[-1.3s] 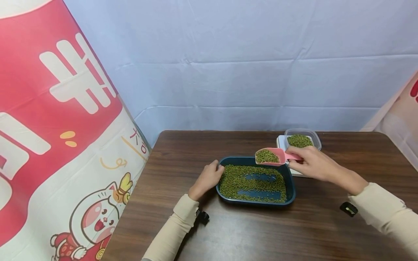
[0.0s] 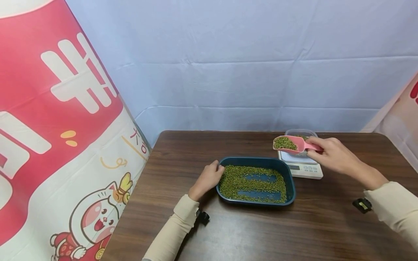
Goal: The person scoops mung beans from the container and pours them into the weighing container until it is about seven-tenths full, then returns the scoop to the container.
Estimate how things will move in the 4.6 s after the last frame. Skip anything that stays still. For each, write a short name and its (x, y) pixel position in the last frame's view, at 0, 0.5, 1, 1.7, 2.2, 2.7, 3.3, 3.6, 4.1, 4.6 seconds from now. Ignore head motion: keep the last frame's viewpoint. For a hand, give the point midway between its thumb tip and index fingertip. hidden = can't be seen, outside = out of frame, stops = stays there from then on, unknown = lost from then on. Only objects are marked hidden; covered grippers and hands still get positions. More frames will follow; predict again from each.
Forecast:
pink plastic scoop: (295, 144) (303, 142) (309, 139) (315, 137) (320, 137) (323, 139) stops
right hand: (310, 149) (318, 148) (325, 145) (332, 143) (334, 142) (334, 142) (336, 142) stops

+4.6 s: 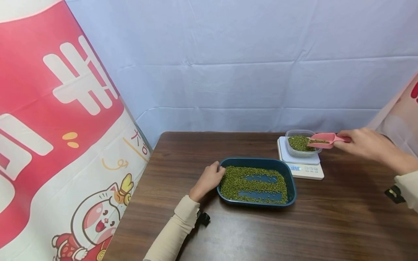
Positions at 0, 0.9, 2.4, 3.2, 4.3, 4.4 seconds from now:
pink plastic scoop: (327, 140) (328, 139) (305, 151) (284, 176) (272, 181) (270, 181)
right hand: (339, 140) (340, 140) (319, 155) (301, 178) (284, 181) (283, 182)

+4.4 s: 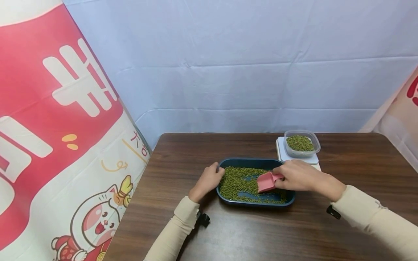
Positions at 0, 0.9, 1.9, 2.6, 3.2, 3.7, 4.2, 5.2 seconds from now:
pink plastic scoop: (269, 181) (261, 181) (252, 180) (246, 180) (241, 179) (239, 180) (236, 181) (235, 183)
right hand: (282, 182) (274, 182) (265, 181) (258, 181) (251, 182) (249, 183) (246, 184) (247, 187)

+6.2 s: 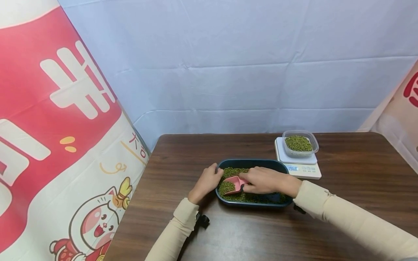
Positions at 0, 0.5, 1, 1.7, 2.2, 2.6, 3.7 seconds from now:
pink plastic scoop: (236, 185) (240, 182) (246, 177) (261, 166) (271, 157) (280, 152) (297, 143)
right hand: (249, 186) (255, 185) (262, 180) (278, 169) (289, 163) (297, 157) (312, 147)

